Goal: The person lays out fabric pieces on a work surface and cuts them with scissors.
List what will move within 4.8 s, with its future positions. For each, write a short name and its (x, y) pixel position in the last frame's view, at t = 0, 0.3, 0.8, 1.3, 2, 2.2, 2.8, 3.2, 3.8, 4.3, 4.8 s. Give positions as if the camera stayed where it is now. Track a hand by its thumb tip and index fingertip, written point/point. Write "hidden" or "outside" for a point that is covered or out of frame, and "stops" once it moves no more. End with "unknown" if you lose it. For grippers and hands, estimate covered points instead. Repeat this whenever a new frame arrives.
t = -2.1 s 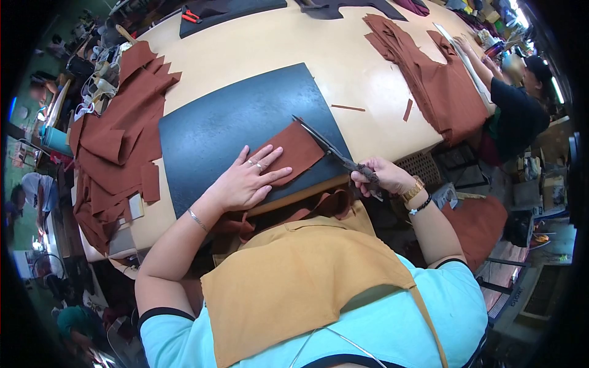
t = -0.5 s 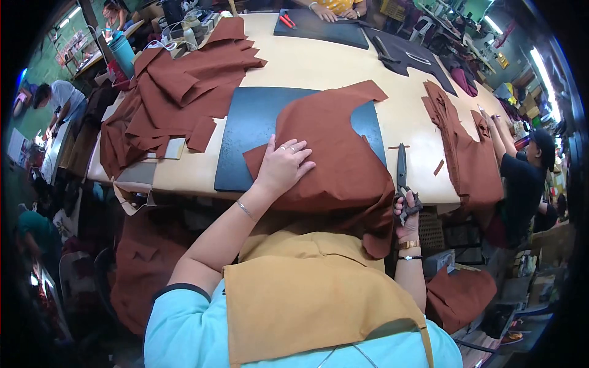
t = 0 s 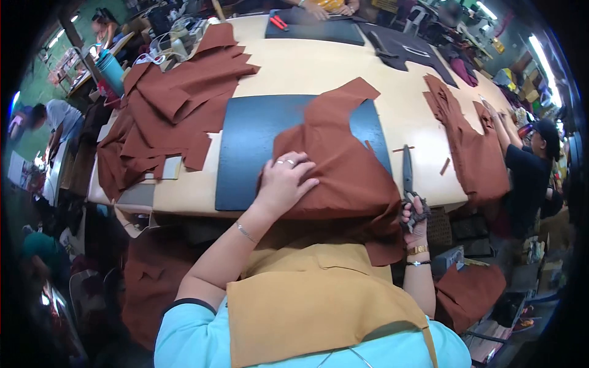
large scissors with cloth-wrapped handles: (409, 189) (409, 189) (387, 190) (407, 177) (413, 173) (429, 202) (434, 167) (435, 172) stops
rust-brown fabric panel: (339, 166) (284, 167) (211, 96) stops
rust-brown fabric panel: (469, 293) (469, 293) (469, 293) (469, 293) (469, 293) (469, 293) (469, 293) (475, 291) (506, 262) (353, 90) (370, 135)
thin rust-brown fabric strip: (369, 147) (369, 147) (392, 143) (412, 140) (423, 143) (417, 187) hidden hidden hidden hidden hidden
left hand: (315, 182)/(311, 165) (244, 116)/(242, 113) (269, 114)/(259, 91) (328, 143)/(325, 125) unknown
right hand: (418, 197)/(410, 203) (418, 198)/(410, 206) (395, 204)/(387, 211) (412, 185)/(407, 196) (421, 178)/(413, 185) (430, 203)/(422, 203) (435, 184)/(439, 184) (443, 294)/(454, 296) (517, 236)/(515, 240) (324, 143)/(318, 133) (430, 187)/(415, 179)

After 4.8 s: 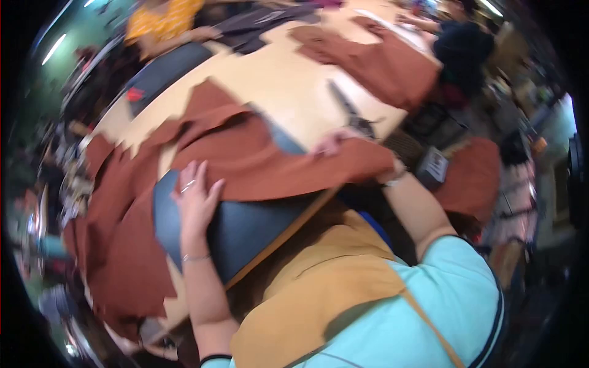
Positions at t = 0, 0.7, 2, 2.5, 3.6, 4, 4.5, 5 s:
large scissors with cloth-wrapped handles: (352, 112) (351, 109) (347, 127) (321, 201) (325, 200) (324, 197) (323, 195) (326, 190)
rust-brown fabric panel: (253, 156) (232, 172) (181, 209) (182, 221) (178, 213) stops
left hand: (220, 183)/(203, 165) (249, 199)/(231, 163) (259, 166)/(251, 147) (246, 198)/(252, 183) (249, 201)/(256, 186) unknown
right hand: (350, 148)/(331, 151) (366, 107)/(353, 112) (354, 139)/(352, 145) (349, 210)/(342, 222) (338, 217)/(340, 220) (338, 216)/(342, 220) (336, 212)/(339, 218) (337, 201)/(338, 207)

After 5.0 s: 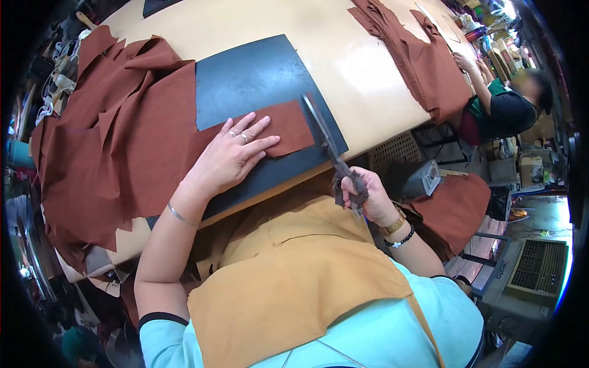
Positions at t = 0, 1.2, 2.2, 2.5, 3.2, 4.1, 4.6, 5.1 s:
large scissors with cloth-wrapped handles: (336, 160) (336, 162) (316, 186) (316, 186) (310, 183) (305, 177) (323, 188) (300, 181)
rust-brown fabric panel: (158, 133) (218, 73) (227, 88) (221, 86) (220, 89) (222, 84) hidden hidden
left hand: (262, 154)/(276, 138) (211, 115)/(199, 67) (256, 194)/(260, 167) (247, 174)/(228, 118) (257, 183)/(223, 123) (234, 156)/(227, 94) unknown
right hand: (345, 178)/(343, 184) (352, 191)/(352, 196) (341, 211)/(344, 217) (339, 214)/(343, 219) (331, 207)/(336, 212) (332, 202)/(333, 210) (359, 203)/(354, 215) (323, 199)/(326, 209)

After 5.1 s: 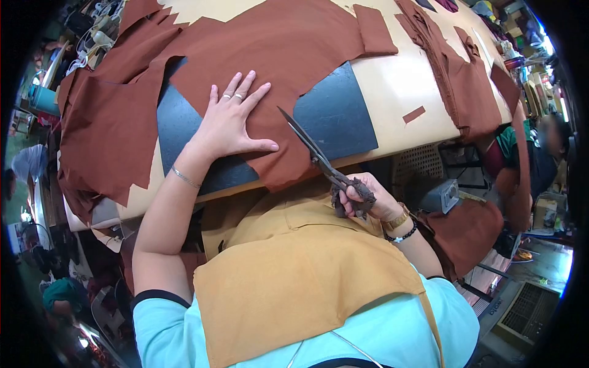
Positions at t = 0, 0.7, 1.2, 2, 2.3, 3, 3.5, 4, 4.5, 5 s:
large scissors with cloth-wrapped handles: (327, 167) (330, 166) (330, 163) (332, 162) (333, 162) (337, 160) (339, 160) (339, 155) (339, 149) (344, 151)
rust-brown fabric panel: hidden (252, 74) (244, 70) (239, 82) (239, 86) hidden hidden (246, 101) (250, 104) (253, 107)
right hand: (346, 190)/(346, 201) (345, 194)/(347, 202) (341, 188)/(343, 198) (342, 186)/(342, 195) (341, 188)/(340, 195) (342, 184)/(340, 193) (342, 179)/(341, 188) (344, 176)/(343, 187) (344, 169)/(342, 181) (349, 169)/(345, 180)

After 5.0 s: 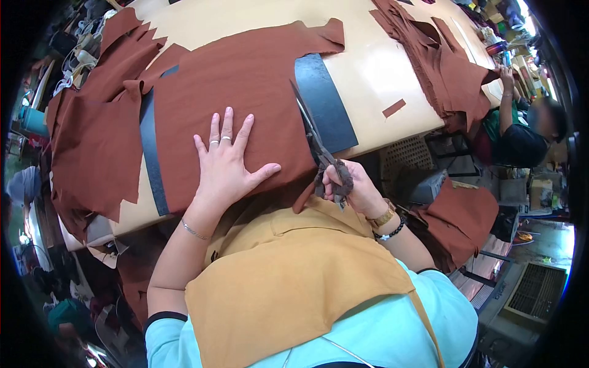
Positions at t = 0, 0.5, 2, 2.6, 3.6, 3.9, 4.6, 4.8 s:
rust-brown fabric panel: (230, 115) (237, 113) (247, 124) (249, 141) (263, 147) (257, 149) (268, 155) (268, 158)
left hand: (273, 168)/(249, 116) (256, 157)/(239, 104) (266, 142)/(252, 89) (262, 118)/(260, 77) (282, 144)/(263, 93) (270, 118)/(263, 81) (283, 131)/(264, 88) (287, 134)/(269, 94)

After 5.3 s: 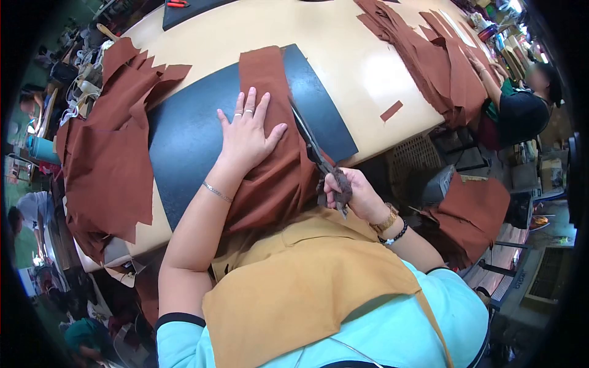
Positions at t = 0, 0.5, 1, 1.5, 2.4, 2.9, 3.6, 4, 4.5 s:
large scissors with cloth-wrapped handles: (322, 161) (323, 160) (322, 158) (319, 158) (348, 161) (350, 164) (345, 159) (346, 158) (343, 154)
rust-brown fabric panel: (271, 170) (277, 169) (277, 169) (281, 162) (258, 146) (263, 157) (264, 157) (264, 156) hidden
left hand: (281, 127)/(265, 94) (289, 140)/(270, 106) (295, 157)/(275, 119) (297, 149)/(281, 118) (248, 179)/(265, 152) (239, 196)/(261, 173) unknown
right hand: (327, 176)/(327, 188) (327, 178)/(326, 189) (325, 178)/(324, 186) (323, 175)/(319, 183) (377, 175)/(370, 196) (371, 181)/(375, 186) (365, 178)/(369, 182) (367, 177)/(373, 181) (361, 173)/(367, 178)

